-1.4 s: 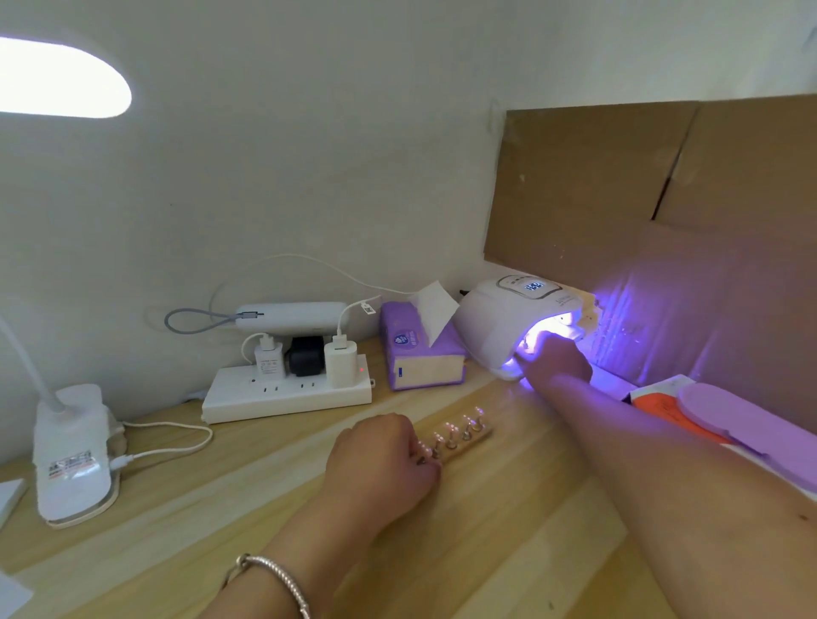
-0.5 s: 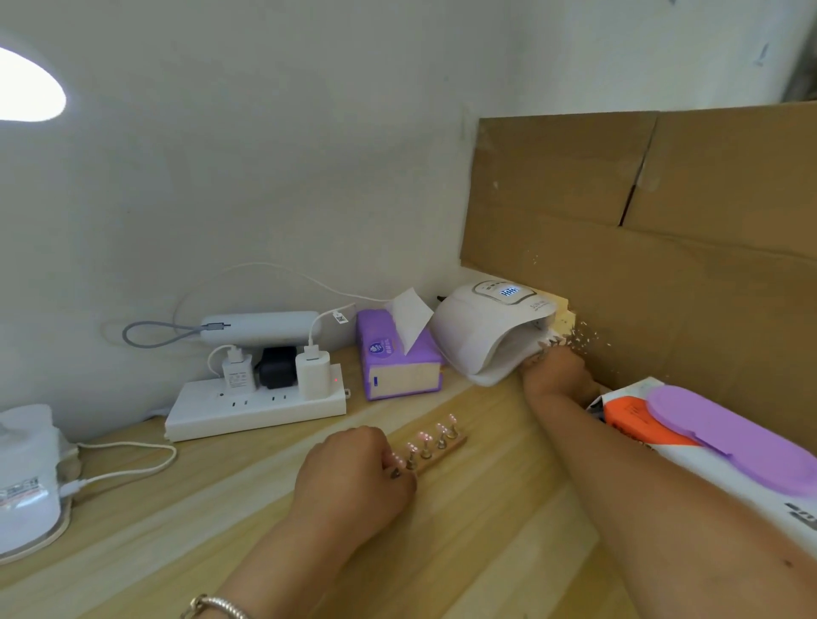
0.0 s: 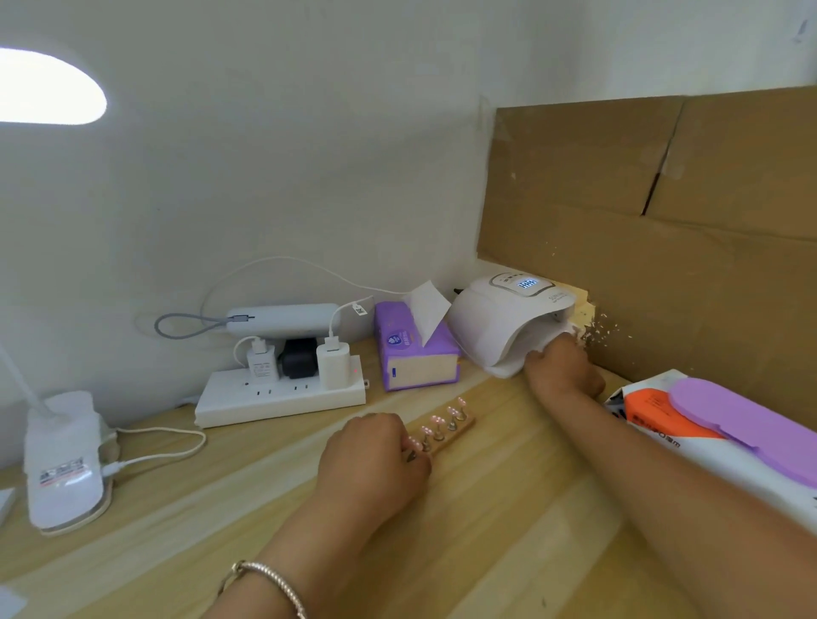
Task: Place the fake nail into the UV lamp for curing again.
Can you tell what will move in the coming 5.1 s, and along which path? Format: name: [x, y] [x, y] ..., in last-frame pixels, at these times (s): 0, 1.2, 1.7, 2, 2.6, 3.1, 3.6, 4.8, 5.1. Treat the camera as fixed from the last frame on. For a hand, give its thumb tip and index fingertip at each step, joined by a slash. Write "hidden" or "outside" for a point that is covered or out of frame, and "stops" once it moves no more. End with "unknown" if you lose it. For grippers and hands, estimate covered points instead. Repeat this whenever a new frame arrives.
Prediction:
wooden holder strip with five decorated nails: [438, 431] [549, 347] hidden hidden hidden hidden hidden hidden hidden
left hand: [424, 440]/[409, 437] [418, 475]/[393, 424] [418, 477]/[394, 424] [419, 477]/[394, 423] [420, 477]/[393, 432] [419, 479]/[393, 438] [420, 475]/[392, 438] [396, 502]/[378, 451] outside
right hand: [541, 349]/[548, 353] [544, 358]/[563, 348] [506, 346]/[538, 340] [506, 340]/[532, 339] [529, 347]/[525, 336] [519, 297]/[506, 273] [529, 310]/[559, 298] [534, 321]/[537, 288] [162, 549]/[138, 560]

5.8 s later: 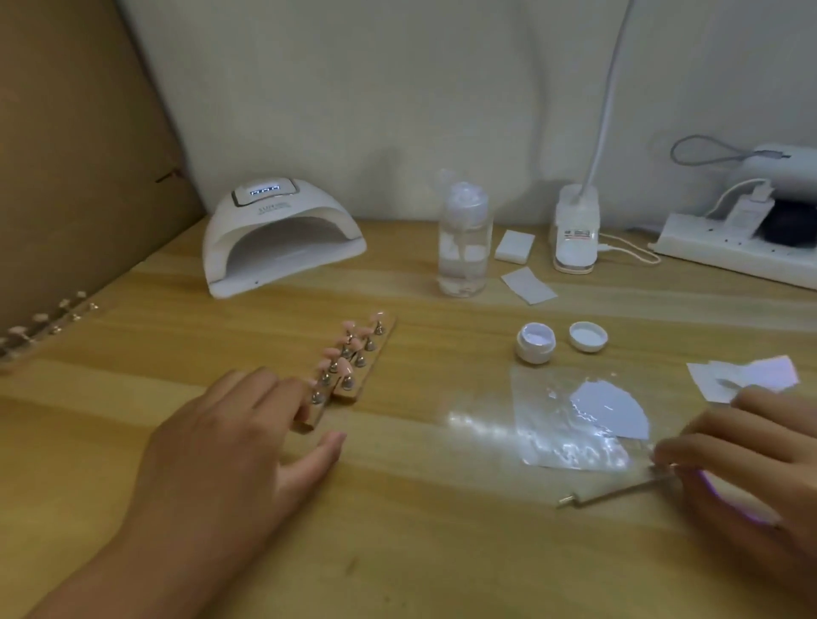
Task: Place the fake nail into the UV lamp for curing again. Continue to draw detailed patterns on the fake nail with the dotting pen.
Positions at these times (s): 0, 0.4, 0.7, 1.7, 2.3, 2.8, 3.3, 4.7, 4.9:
wooden holder strip with four nail stands: [325, 383] [339, 360] [345, 355] [603, 496] [637, 501] stops
white dotting pen: [632, 486] [642, 493] [681, 460] [767, 386] [745, 389] [741, 388] [766, 384] [744, 387] [773, 385]
pink fake nail on metal stand: hidden hidden hidden [653, 484] [702, 493] [711, 495] [711, 495] [686, 451] [641, 389]
pink fake nail on metal stand: hidden hidden hidden [611, 482] [652, 485] stops
left hand: [341, 435]/[306, 432] [347, 439]/[321, 433] [382, 427]/[347, 427] [550, 518]/[512, 508] [599, 524]/[567, 496] [619, 504]/[611, 498] [611, 503]/[591, 499] [674, 453]/[690, 462] [649, 404]/[665, 400]
right hand: [674, 459]/[647, 456] [683, 463]/[664, 453] [724, 451]/[709, 452] [715, 377]/[697, 388] [684, 382]/[704, 411] [688, 384]/[688, 404] [716, 376]/[701, 391] [695, 382]/[674, 371] [718, 374]/[693, 352]

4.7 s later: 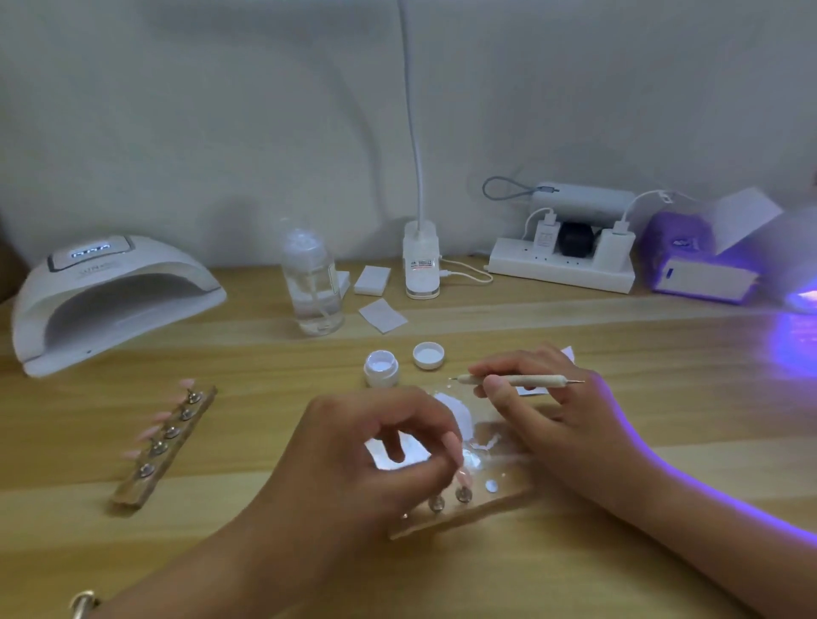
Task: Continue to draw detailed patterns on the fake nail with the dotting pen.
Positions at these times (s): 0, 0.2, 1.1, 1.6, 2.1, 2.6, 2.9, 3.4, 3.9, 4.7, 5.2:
white dotting pen: [518, 380] [531, 375] [518, 351] [515, 345] [511, 345] [517, 340] [527, 303] [532, 304] [515, 362] stops
pink fake nail on metal stand: [452, 447] [417, 400] [418, 412] [416, 412] [421, 414] [422, 414] [418, 410] [408, 403] [418, 415] stops
left hand: [454, 450]/[460, 455] [432, 411]/[442, 405] [425, 429]/[443, 442] [424, 416]/[448, 431] [427, 417]/[447, 429] [431, 421]/[445, 436] [421, 419]/[440, 435] [411, 412]/[427, 420] [427, 430]/[448, 432] stops
right hand: [488, 383]/[470, 376] [496, 373]/[479, 358] [421, 337]/[454, 388] [421, 329]/[450, 382] [417, 334]/[448, 388] [429, 318]/[460, 377] [428, 307]/[471, 344] [454, 292]/[466, 348] [427, 335]/[451, 384] [417, 343]/[440, 389] [415, 344]/[440, 392]

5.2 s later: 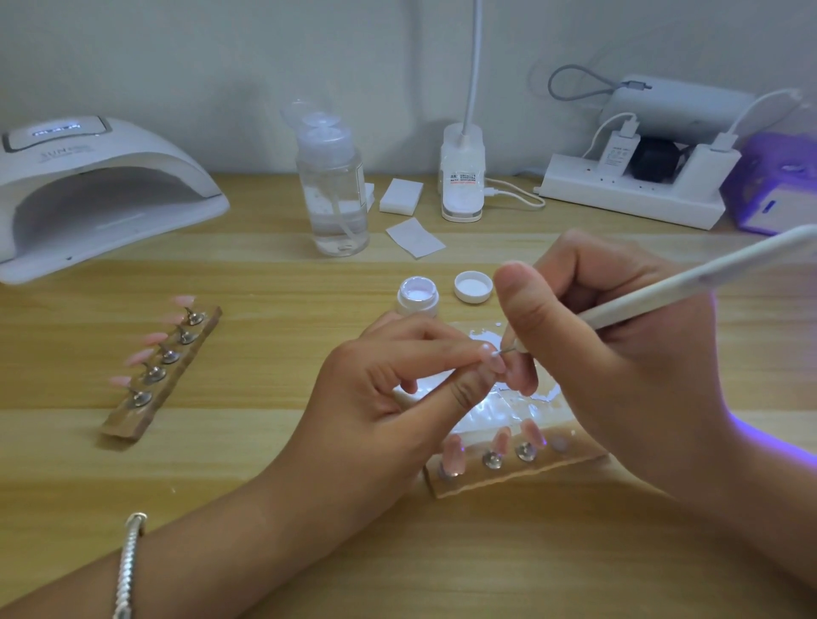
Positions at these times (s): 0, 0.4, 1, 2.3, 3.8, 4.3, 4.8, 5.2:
white dotting pen: [666, 291] [687, 248] [560, 284] [665, 301] [580, 297] [615, 295] [653, 292] [674, 404]
pink fake nail on metal stand: [492, 359] [488, 352] [459, 331] [484, 355] [469, 343] [476, 354] [529, 332] [571, 426]
left hand: [498, 369]/[529, 374] [497, 365]/[517, 371] [470, 343]/[488, 348] [493, 367]/[508, 355] [484, 357]/[483, 337] [493, 363]/[411, 344] [508, 380]/[465, 370] [542, 473]/[538, 435]
right hand: [500, 261]/[533, 329] [558, 204]/[595, 288] [488, 273]/[505, 332] [520, 262]/[523, 340] [476, 351]/[492, 269] unknown

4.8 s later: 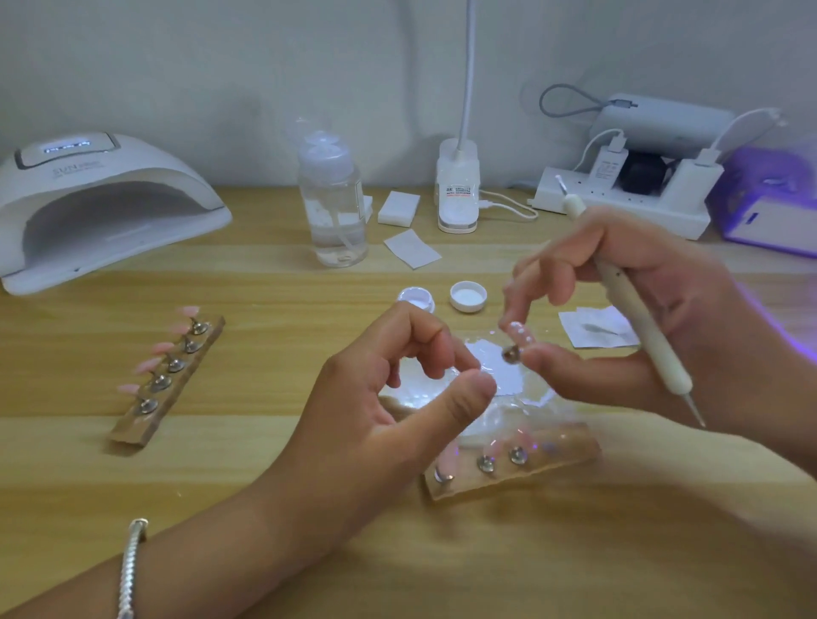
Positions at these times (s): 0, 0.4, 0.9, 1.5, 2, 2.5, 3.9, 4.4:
white dotting pen: [629, 304] [655, 407] [660, 409] [545, 287] [616, 251] [617, 282] [636, 269] [573, 267]
pink fake nail on metal stand: [517, 341] [559, 429] stops
pink fake nail on metal stand: [522, 444] [522, 444] [525, 438] [466, 346] [461, 347] [479, 366] [486, 371] [476, 363]
left hand: [498, 386]/[458, 377] [532, 475]/[528, 439] [531, 451]/[533, 441] [479, 370]/[480, 361] [471, 362]/[485, 368] [484, 372]/[513, 385] [486, 371]/[508, 380] [483, 371]/[505, 377]
right hand: [514, 347]/[546, 299] [563, 439]/[605, 402] [567, 442]/[594, 394] [489, 253]/[503, 324] [492, 230]/[518, 288] [486, 260]/[528, 330] [500, 241]/[536, 317] [494, 245]/[507, 319]

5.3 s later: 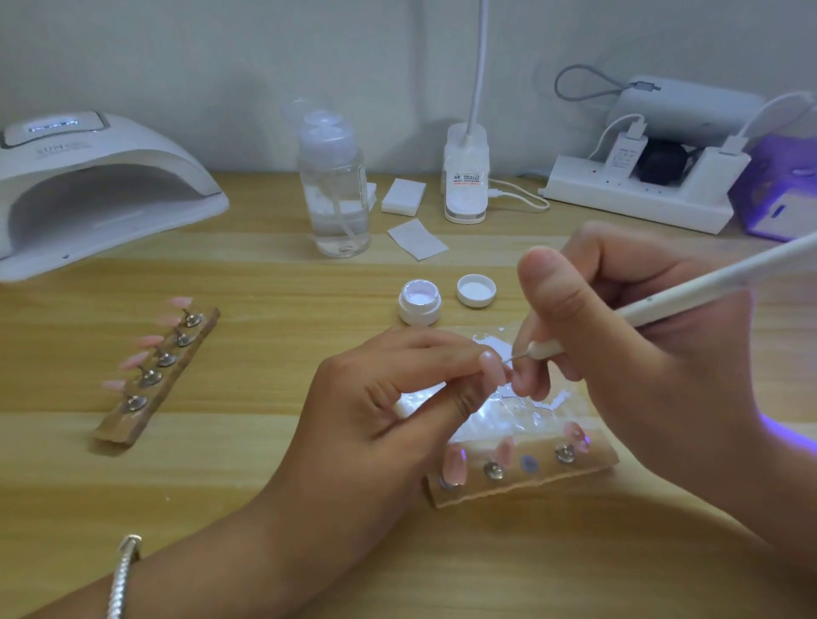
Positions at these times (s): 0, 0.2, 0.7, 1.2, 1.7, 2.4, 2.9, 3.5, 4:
white dotting pen: [674, 300] [669, 304] [667, 301] [675, 285] [585, 276] [671, 263] [663, 302] stops
pink fake nail on metal stand: [493, 368] [493, 368] [492, 368] [490, 363] [484, 359] [477, 353] [489, 364] stops
left hand: [498, 373]/[525, 389] [500, 377]/[523, 401] [501, 375]/[525, 393] [497, 370]/[522, 377] [487, 358]/[511, 371] [486, 362]/[511, 371] [499, 367]/[517, 388] [493, 374]/[516, 385] [495, 373]/[518, 387]
right hand: [529, 251]/[569, 331] [524, 257]/[559, 338] [511, 258]/[544, 338] [529, 236]/[565, 322] [497, 267]/[531, 331] [570, 200]/[563, 289] [502, 271]/[547, 341] [493, 276]/[538, 340] [494, 278]/[537, 341]

